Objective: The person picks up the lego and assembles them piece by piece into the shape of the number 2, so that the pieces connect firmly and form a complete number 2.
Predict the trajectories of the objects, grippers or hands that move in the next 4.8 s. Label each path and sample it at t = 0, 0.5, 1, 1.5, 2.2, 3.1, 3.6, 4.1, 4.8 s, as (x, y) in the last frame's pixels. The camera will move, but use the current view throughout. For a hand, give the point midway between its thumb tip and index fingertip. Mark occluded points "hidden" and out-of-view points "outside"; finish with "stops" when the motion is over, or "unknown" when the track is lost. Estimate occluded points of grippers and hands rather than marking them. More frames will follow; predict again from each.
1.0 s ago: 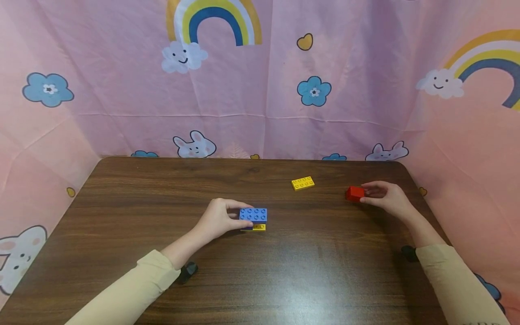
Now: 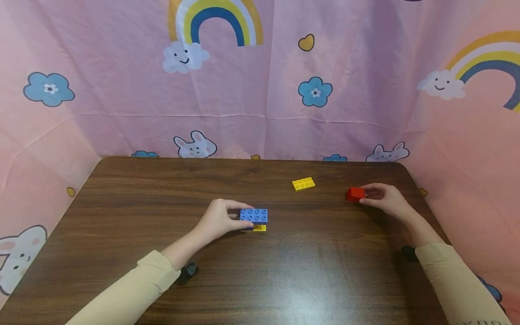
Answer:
red square lego brick: (356, 194) (356, 194) (356, 194) (356, 192) (348, 190) (334, 189) (324, 191) (316, 194) (305, 200)
right hand: (352, 194) (351, 194) (352, 193) (351, 191) (343, 188) (329, 186) (317, 188) (309, 192) (298, 198)

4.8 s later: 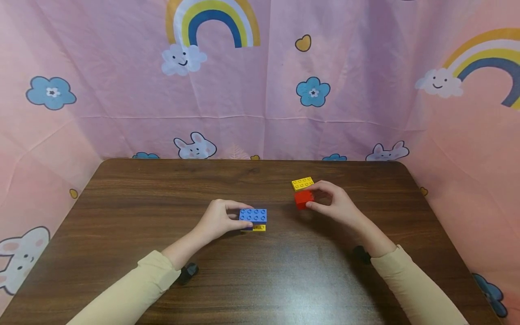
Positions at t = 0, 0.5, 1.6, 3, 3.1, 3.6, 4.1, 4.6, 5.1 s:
red square lego brick: (304, 200) (295, 204) (280, 210) (266, 208) (265, 207) (262, 206) stops
right hand: (297, 197) (288, 201) (272, 207) (253, 207) (252, 207) (247, 207) stops

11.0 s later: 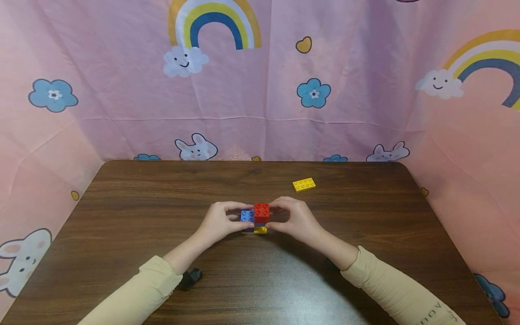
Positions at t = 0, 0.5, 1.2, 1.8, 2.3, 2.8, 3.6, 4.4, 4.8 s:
right hand: (257, 217) (257, 218) (257, 219) (257, 219) (257, 219) (258, 220) (267, 215) (277, 199) (284, 191)

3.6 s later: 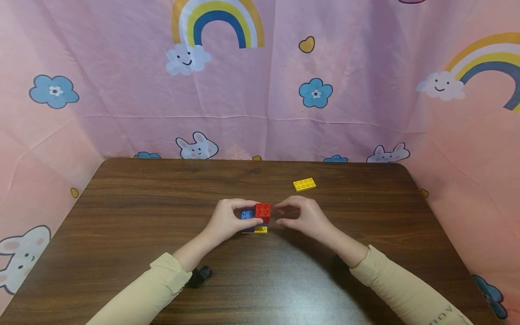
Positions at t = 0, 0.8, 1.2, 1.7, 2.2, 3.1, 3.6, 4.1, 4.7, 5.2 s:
right hand: (268, 215) (277, 199) (285, 191) (294, 182) (301, 177) (302, 179) (301, 182) stops

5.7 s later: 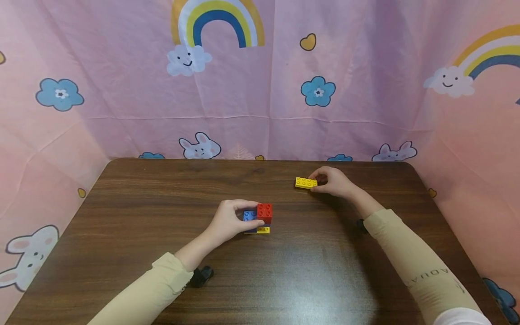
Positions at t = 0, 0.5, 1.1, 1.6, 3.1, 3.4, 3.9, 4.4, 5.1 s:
flat yellow lego plate: (306, 183) (304, 183) (297, 183) (292, 184) (275, 191) (272, 194) (267, 202) (261, 209) (258, 209)
right hand: (302, 184) (301, 184) (293, 184) (289, 185) (272, 192) (269, 196) (265, 203) (258, 210) (255, 210)

